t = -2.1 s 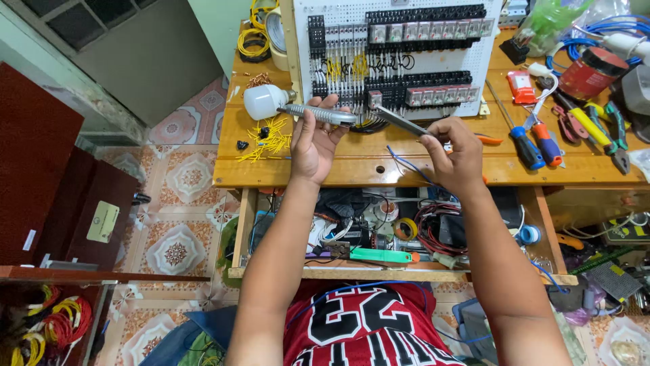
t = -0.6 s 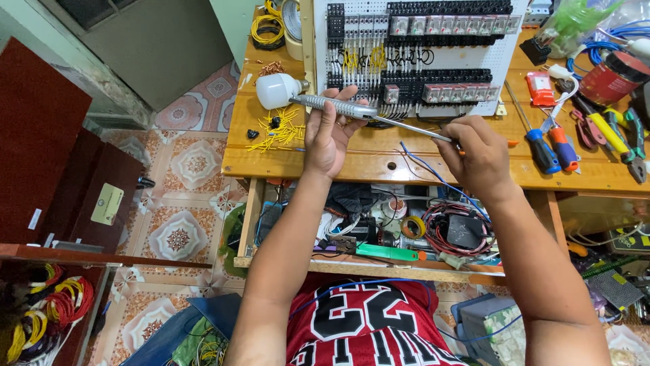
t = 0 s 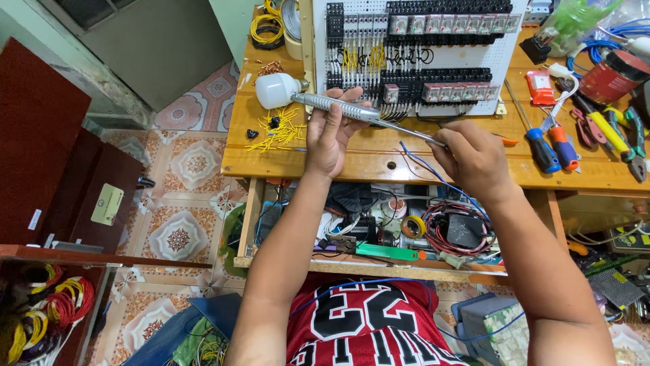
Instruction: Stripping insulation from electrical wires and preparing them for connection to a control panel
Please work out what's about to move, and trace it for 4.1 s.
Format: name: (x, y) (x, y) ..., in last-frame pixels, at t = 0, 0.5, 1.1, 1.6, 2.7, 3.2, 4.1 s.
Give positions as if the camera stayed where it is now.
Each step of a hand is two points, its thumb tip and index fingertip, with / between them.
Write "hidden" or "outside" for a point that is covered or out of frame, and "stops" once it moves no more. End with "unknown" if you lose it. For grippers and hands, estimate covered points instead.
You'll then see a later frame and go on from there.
silver utility knife: (337, 106) (341, 108) (341, 109) (340, 110) (339, 110) (342, 113) (337, 120)
long snap-off knife blade: (411, 133) (405, 136) (399, 136) (398, 135) (394, 135) (399, 132) (390, 141)
left hand: (334, 106)/(339, 93) (336, 108)/(342, 96) (339, 108)/(343, 99) (341, 107)/(344, 101) (337, 106)/(342, 103) (340, 107)/(346, 105) (345, 108)/(348, 111)
right hand: (432, 140)/(435, 138) (428, 139)/(427, 141) (418, 139)/(417, 142) (415, 139)/(416, 141) (406, 138)/(410, 137) (411, 134)/(409, 130) (404, 143)/(401, 138)

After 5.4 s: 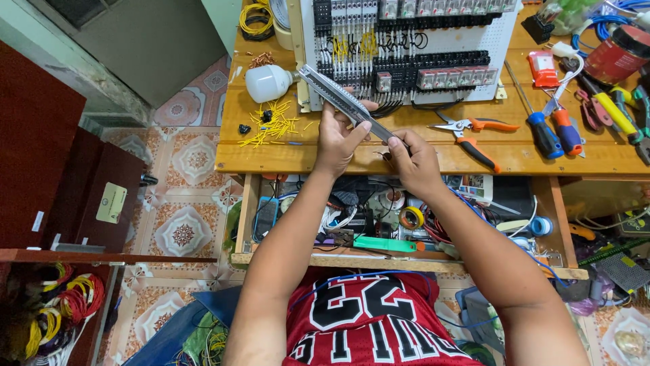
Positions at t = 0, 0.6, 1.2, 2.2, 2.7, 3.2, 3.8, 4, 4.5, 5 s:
silver utility knife: (333, 96) (340, 89) (339, 86) (338, 94) (353, 102) (362, 96) stops
long snap-off knife blade: (379, 130) (382, 127) (378, 130) (362, 161) (373, 169) (377, 168) (371, 172) stops
left hand: (371, 125)/(351, 93) (374, 127)/(358, 87) (375, 125)/(336, 82) (329, 112)/(333, 93) (348, 120)/(344, 98) (356, 127)/(350, 102) (346, 118)/(358, 98) (346, 117)/(359, 102) (356, 122)/(368, 109) (355, 121)/(367, 112)
right hand: (391, 139)/(384, 142) (394, 138)/(385, 142) (390, 141)/(379, 143) (369, 148)/(373, 144) (368, 133)/(366, 124) (372, 137)/(373, 129) (372, 139)/(371, 126) (374, 137)/(376, 130) (370, 138)/(376, 138) (372, 142)/(374, 127)

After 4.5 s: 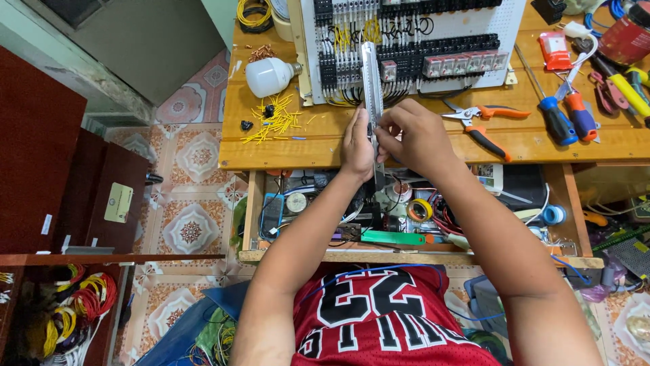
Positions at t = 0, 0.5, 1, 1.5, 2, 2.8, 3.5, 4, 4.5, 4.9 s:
silver utility knife: (372, 88) (370, 89) (327, 81) (335, 80) (350, 99) (358, 102) (362, 105) (363, 108) (366, 106) (373, 109)
long snap-off knife blade: (378, 165) (376, 163) (355, 138) (365, 129) (313, 62) (310, 86) (315, 87) (317, 88) (318, 88) (329, 88)
left hand: (362, 113)/(374, 98) (361, 111)/(373, 101) (322, 94)/(347, 100) (336, 101)/(355, 85) (337, 94)/(352, 76) (303, 88)/(307, 83) (316, 87)/(316, 91) (318, 89)/(319, 92) (318, 87)/(319, 89) (329, 88)/(330, 90)
right hand: (377, 129)/(383, 128) (379, 132)/(381, 117) (359, 153)/(357, 156) (375, 143)/(368, 145) (381, 133)/(376, 136) (413, 115)/(405, 114) (411, 114)/(405, 113) (411, 114)/(404, 111) (419, 119)/(395, 109) (414, 121)/(407, 114)

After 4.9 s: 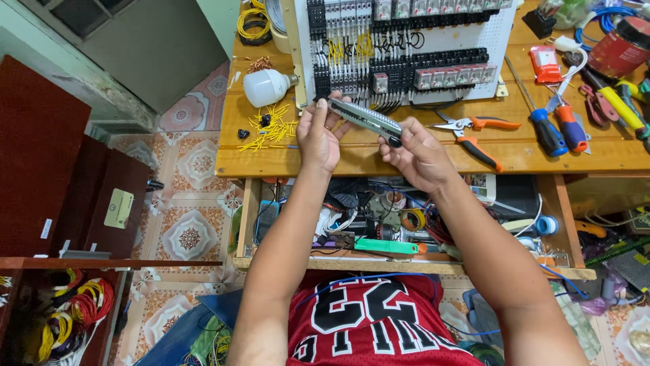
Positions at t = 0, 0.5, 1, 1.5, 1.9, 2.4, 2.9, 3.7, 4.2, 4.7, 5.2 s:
silver utility knife: (366, 121) (370, 119) (370, 118) (370, 120) (369, 121) (372, 125) (378, 131) (368, 130) (373, 131) (364, 139) (369, 133)
long snap-off knife blade: (322, 101) (324, 103) (324, 102) (325, 103) (324, 104) (334, 103) (343, 107) (339, 106) (343, 109) (334, 105) (342, 86)
left hand: (323, 100)/(323, 102) (323, 101)/(323, 105) (323, 102)/(321, 107) (323, 102)/(322, 107) (323, 102)/(321, 107) (336, 104)/(332, 109) (345, 108)/(343, 113) (334, 104)/(335, 105) (340, 107)/(342, 112) (328, 103)/(331, 105) (358, 124)/(371, 102)
right hand: (405, 133)/(399, 127) (415, 121)/(390, 121) (412, 120)/(390, 116) (395, 137)/(389, 118) (392, 137)/(384, 122) (390, 137)/(381, 126) (380, 136)/(380, 145) (385, 137)/(370, 136) (383, 137)/(370, 133) (381, 144)/(362, 128) (386, 147)/(372, 120)

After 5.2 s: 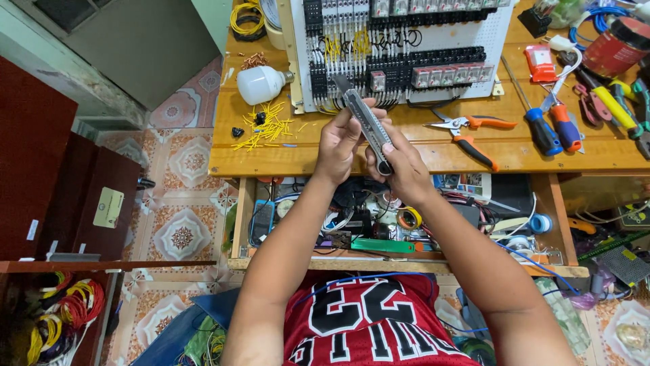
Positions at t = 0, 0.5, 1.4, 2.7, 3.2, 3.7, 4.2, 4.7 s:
long snap-off knife blade: (342, 83) (350, 80) (357, 77) (359, 81) (360, 81) (357, 81) (351, 83) (351, 82)
right hand: (386, 146)/(372, 118) (377, 150)/(367, 121) (373, 152)/(363, 135) (372, 142)/(365, 138) (378, 137)/(371, 134) (375, 131)/(365, 148) stops

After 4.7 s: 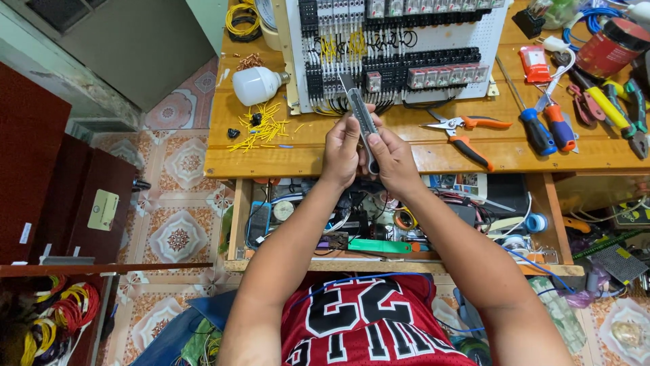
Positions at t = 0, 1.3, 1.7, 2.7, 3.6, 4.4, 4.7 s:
silver utility knife: (365, 130) (357, 138) (357, 136) (358, 139) (360, 141) (441, 102) (522, 145)
long snap-off knife blade: (346, 81) (329, 105) (331, 103) (334, 106) (337, 106) hidden hidden
left hand: (352, 116)/(371, 108) (324, 98)/(323, 97) (325, 99)/(326, 100) (329, 100)/(330, 103) (333, 104)/(333, 105) (331, 93)/(336, 75) (410, 205)/(410, 192)
right hand: (373, 134)/(364, 145) (358, 146)/(357, 147) (359, 145)/(356, 146) (374, 141)/(359, 149) (382, 139)/(360, 155) (456, 97)/(429, 106) (510, 134)/(510, 119)

